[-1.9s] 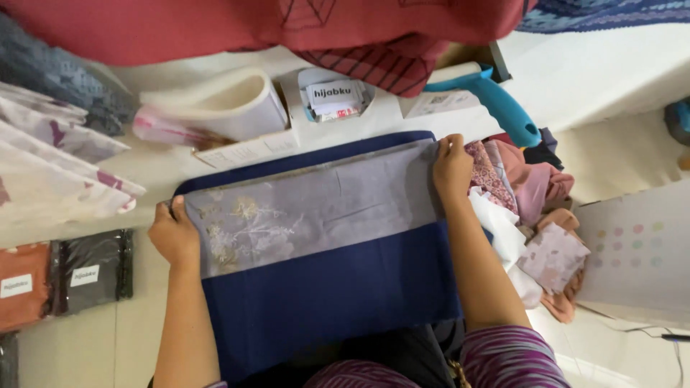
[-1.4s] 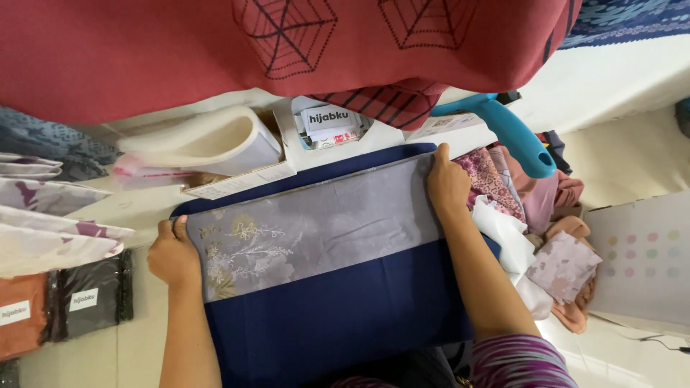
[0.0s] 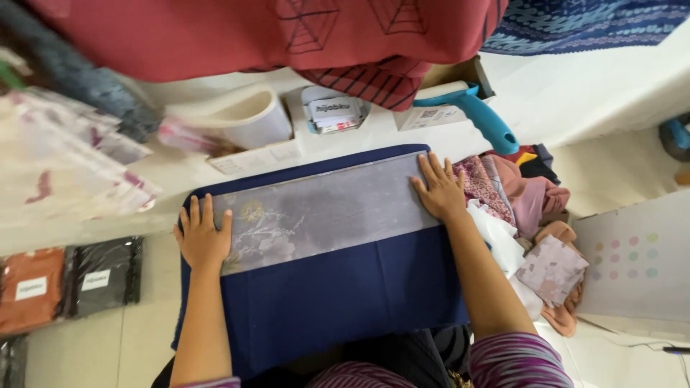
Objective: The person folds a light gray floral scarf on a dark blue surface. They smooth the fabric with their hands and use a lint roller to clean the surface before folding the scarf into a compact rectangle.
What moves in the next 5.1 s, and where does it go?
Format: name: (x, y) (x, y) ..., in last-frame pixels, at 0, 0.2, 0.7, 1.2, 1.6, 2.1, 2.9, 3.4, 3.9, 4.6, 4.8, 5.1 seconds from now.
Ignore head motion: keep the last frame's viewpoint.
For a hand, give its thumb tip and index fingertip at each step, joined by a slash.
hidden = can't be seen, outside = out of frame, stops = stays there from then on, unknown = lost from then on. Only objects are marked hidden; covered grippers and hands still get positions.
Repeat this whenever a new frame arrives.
light gray floral scarf: (323, 213) (315, 212) (319, 214) (323, 210) (321, 213) (323, 208) (320, 212) (322, 214) (318, 220) (311, 222) stops
blue-handled lint roller: (472, 109) (472, 109) (472, 109) (472, 109) (493, 122) (277, 236) (410, 198) (344, 200) (466, 187) (428, 171) (441, 202) (430, 169)
left hand: (229, 214)/(210, 199) (220, 215)/(203, 206) (237, 246)/(216, 227) (226, 245)/(206, 228) (226, 246)/(202, 230) (221, 244)/(213, 231) (225, 241)/(216, 230) (264, 218)/(250, 199) (267, 220)/(248, 198) (339, 221)/(325, 194) stops
right hand: (413, 179)/(420, 158) (404, 188)/(413, 162) (393, 206)/(402, 180) (473, 108)/(513, 75) (494, 163)/(498, 146) (268, 225)/(298, 229) (408, 190)/(437, 197) (339, 190)/(368, 195) (473, 181)/(483, 172) (427, 173)/(431, 169) (439, 204)/(443, 197) (428, 171)/(431, 168)

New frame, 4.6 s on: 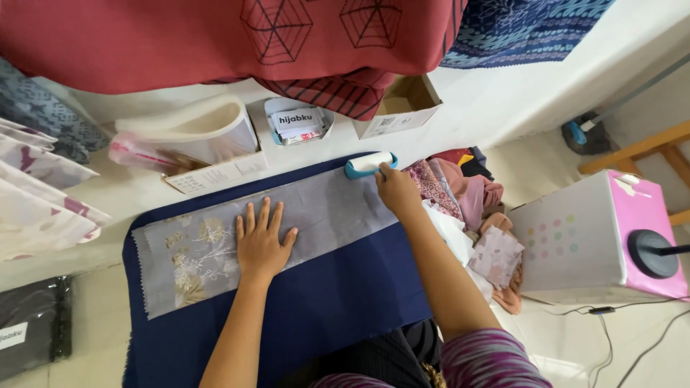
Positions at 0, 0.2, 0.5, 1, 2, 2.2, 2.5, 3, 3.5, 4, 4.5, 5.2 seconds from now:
blue-handled lint roller: (379, 175) (394, 203) (381, 173) (388, 187) (357, 223) (331, 187) (352, 228) (314, 234) (309, 225) (405, 180) (411, 108) (419, 101)
left hand: (296, 230)/(280, 204) (296, 231)/(280, 205) (296, 230)/(281, 205) (295, 231)/(280, 207) (247, 244)/(231, 224) (241, 250)/(222, 229) stops
right hand: (379, 177)/(382, 173) (393, 206)/(395, 199) (379, 175)/(382, 172) (387, 192)/(389, 184) (359, 228)/(360, 215) (332, 194)/(334, 183) (357, 239)/(358, 223) (319, 245)/(317, 231) (312, 236)/(314, 219) (415, 180)/(405, 173) (402, 95)/(406, 92) (390, 210)/(402, 220)

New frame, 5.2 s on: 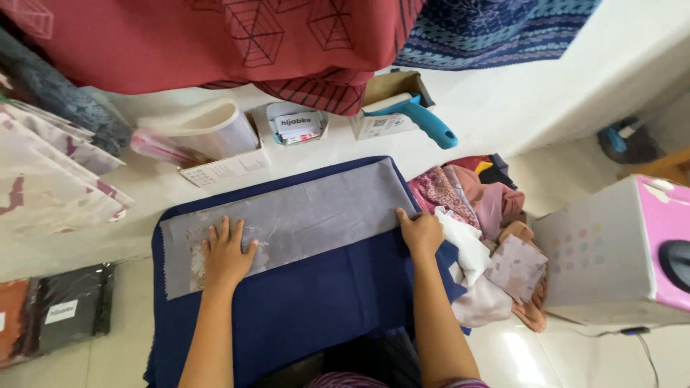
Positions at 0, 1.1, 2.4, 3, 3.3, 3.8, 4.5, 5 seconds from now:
light gray floral scarf: (287, 224) (230, 232) (222, 236) (223, 236) (229, 235) (228, 230) (229, 232) (266, 192)
left hand: (256, 242)/(241, 223) (157, 228)/(194, 228) (222, 234)/(210, 211) (228, 239)/(208, 215) (208, 234)/(182, 224) (280, 189)/(272, 180) (186, 210)/(176, 193) (226, 188)/(210, 175)
right hand: (399, 212)/(413, 223) (186, 285)/(179, 256) (243, 182)/(251, 177) (245, 198)/(260, 188) (272, 192)/(290, 190) (272, 243)/(296, 234) (278, 213)/(285, 201) (309, 157)/(298, 148)

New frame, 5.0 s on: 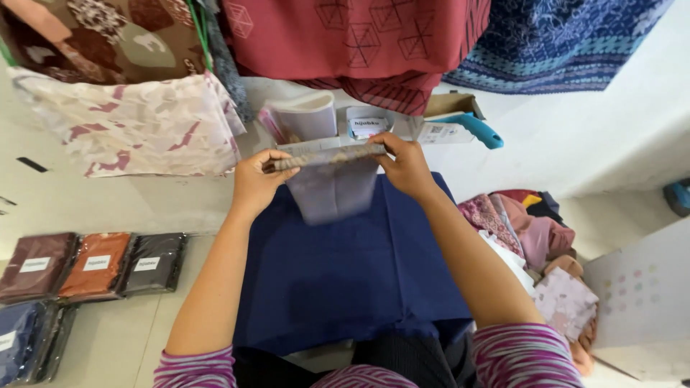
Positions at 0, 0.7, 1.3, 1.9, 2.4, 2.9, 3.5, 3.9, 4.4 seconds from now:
light gray floral scarf: (331, 178) (336, 236) (331, 236) (335, 240) (334, 243) (336, 236) (336, 230) (331, 231) (334, 240)
blue-handled lint roller: (469, 124) (469, 124) (469, 124) (469, 124) (469, 124) (469, 124) (469, 124) (469, 124) (454, 122)
left hand: (300, 170)/(291, 158) (314, 297)/(309, 293) (323, 242)/(316, 226) (332, 230)/(324, 211) (329, 233)/(316, 213) (317, 213)/(309, 194) (336, 230)/(331, 210) (332, 256)/(314, 233) (320, 275)/(302, 250)
right hand: (371, 155)/(364, 145) (385, 275)/(376, 277) (330, 270)/(328, 246) (337, 232)/(341, 208) (367, 205)/(371, 186) (317, 262)/(316, 239) (310, 311)/(301, 284) (353, 276)/(369, 246) (459, 135)/(468, 119)

